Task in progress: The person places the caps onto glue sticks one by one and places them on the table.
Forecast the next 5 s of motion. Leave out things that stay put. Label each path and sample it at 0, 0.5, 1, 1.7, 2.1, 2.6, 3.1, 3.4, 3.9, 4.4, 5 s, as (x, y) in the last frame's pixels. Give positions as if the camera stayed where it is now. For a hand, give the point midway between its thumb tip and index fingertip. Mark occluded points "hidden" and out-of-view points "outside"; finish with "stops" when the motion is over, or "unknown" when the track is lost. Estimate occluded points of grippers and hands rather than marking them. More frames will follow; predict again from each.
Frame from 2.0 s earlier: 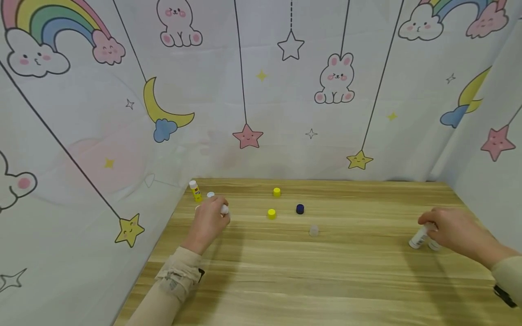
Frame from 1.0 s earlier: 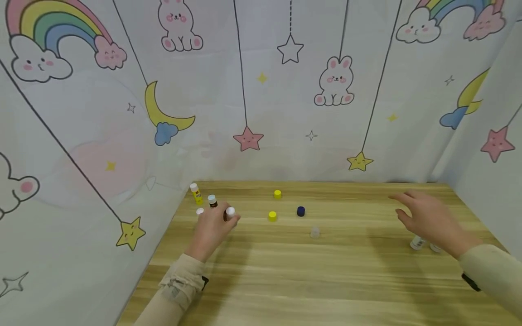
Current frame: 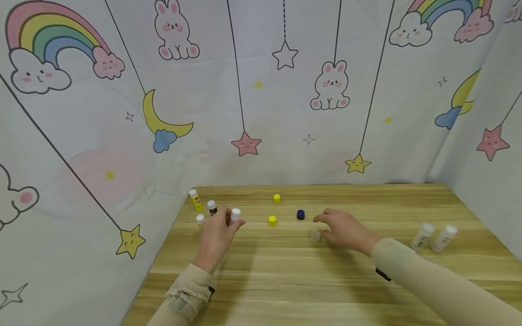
white glue stick: (235, 217) (239, 218) (243, 220) (253, 226) (259, 228) (264, 230) (269, 233) (274, 235) (279, 236) (281, 237) (283, 238)
clear cap: (315, 236) (315, 235) (313, 233) (312, 228) (308, 227) (303, 223) (300, 224) (300, 225) (295, 227) (293, 229) (293, 233)
left hand: (235, 218) (240, 216) (244, 218) (255, 227) (259, 228) (264, 229) (269, 233) (273, 235) (277, 235) (279, 236) (280, 238)
right hand: (313, 226) (305, 233) (305, 232) (303, 229) (300, 229) (295, 224) (292, 224) (292, 224) (289, 226) (288, 228) (285, 232)

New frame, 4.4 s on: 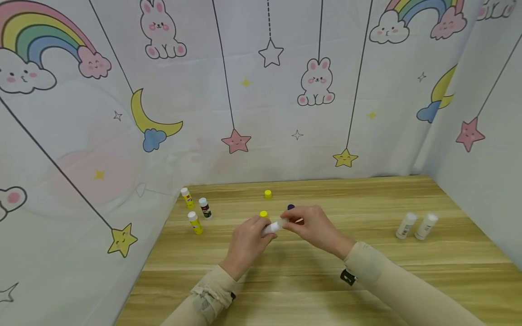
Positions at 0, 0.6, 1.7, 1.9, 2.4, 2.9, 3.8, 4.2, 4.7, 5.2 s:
white glue stick: (269, 229) (271, 231) (273, 233) (274, 233) (278, 233) (277, 229) (307, 231) (326, 232) (346, 231) (361, 227)
clear cap: (281, 222) (281, 226) (280, 229) (281, 230) (282, 230) (287, 225) (317, 222) (334, 223) (354, 222) (369, 217)
left hand: (269, 230) (270, 232) (273, 234) (274, 235) (275, 235) (269, 231) (230, 211) (218, 203) (206, 198) (204, 200)
right hand: (277, 222) (275, 225) (274, 229) (274, 229) (274, 229) (282, 223) (310, 221) (328, 222) (344, 221) (358, 218)

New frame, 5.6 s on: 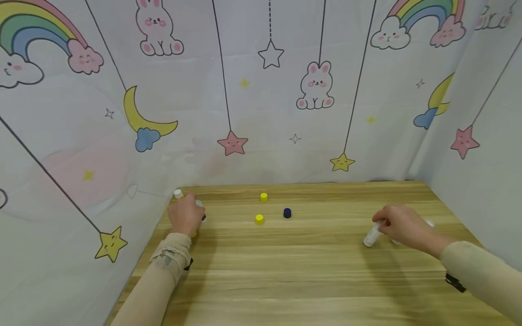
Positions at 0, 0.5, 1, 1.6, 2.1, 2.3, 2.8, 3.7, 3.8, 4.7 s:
white glue stick: (374, 235) (383, 234) stops
clear cap: (380, 224) (389, 223) hidden hidden hidden hidden hidden (391, 223) stops
dark blue glue stick: (201, 209) (200, 208) (200, 209) (199, 204) (201, 198) (203, 197) (210, 199) (214, 207) (216, 207) (220, 212)
left hand: (198, 203) (198, 205) (198, 207) (197, 204) (201, 199) (204, 197) (210, 196) (215, 205) (216, 206) (223, 209)
right hand: (368, 224) (378, 223) (380, 224) (377, 222) (370, 213) (362, 210) (329, 200) (292, 208) (289, 208) (278, 210)

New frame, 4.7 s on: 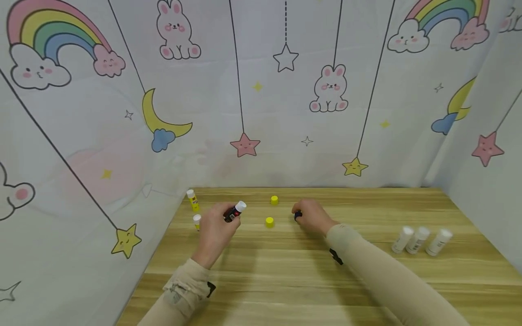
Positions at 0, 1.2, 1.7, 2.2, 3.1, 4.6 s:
dark blue glue stick: (234, 212) (243, 214) (248, 214) (254, 212) (272, 213) (282, 217)
dark blue cap: (298, 216) (302, 206) (302, 207) (301, 204) (299, 205) (296, 211)
left hand: (235, 211) (243, 213) (247, 213) (253, 211) (271, 212) (283, 217)
right hand: (289, 213) (294, 206) (295, 206) (296, 202) (293, 203) (290, 208)

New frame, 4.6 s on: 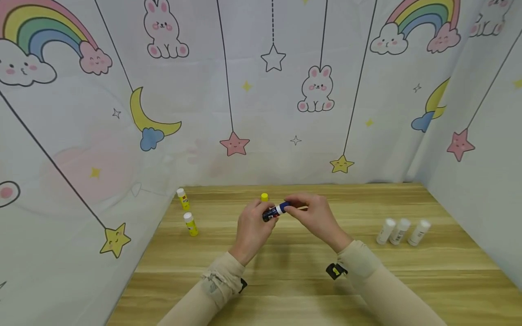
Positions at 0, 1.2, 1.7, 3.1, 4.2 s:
dark blue glue stick: (272, 213) (274, 216) (279, 217) (316, 230) (344, 232)
dark blue cap: (285, 206) (280, 213) (283, 214) (323, 220) (350, 220)
left hand: (272, 213) (273, 218) (273, 217) (214, 202) (196, 209)
right hand: (279, 204) (275, 208) (277, 211) (313, 219) (337, 222)

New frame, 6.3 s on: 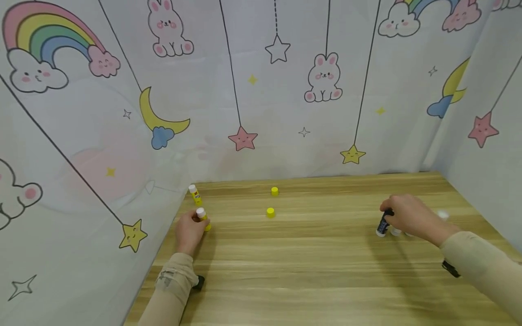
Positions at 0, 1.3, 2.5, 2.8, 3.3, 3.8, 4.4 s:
yellow glue stick: (203, 219) (205, 214) (222, 212) (225, 210) (229, 210) (238, 210) (252, 210)
yellow cap: (270, 212) (270, 212) (270, 211) (270, 211) (273, 213) (284, 208) (298, 208)
left hand: (203, 215) (204, 213) (222, 212) (225, 211) (229, 210) (239, 210) (253, 210)
right hand: (375, 214) (317, 202) (264, 209) (264, 211) (268, 213) (280, 208) (293, 208)

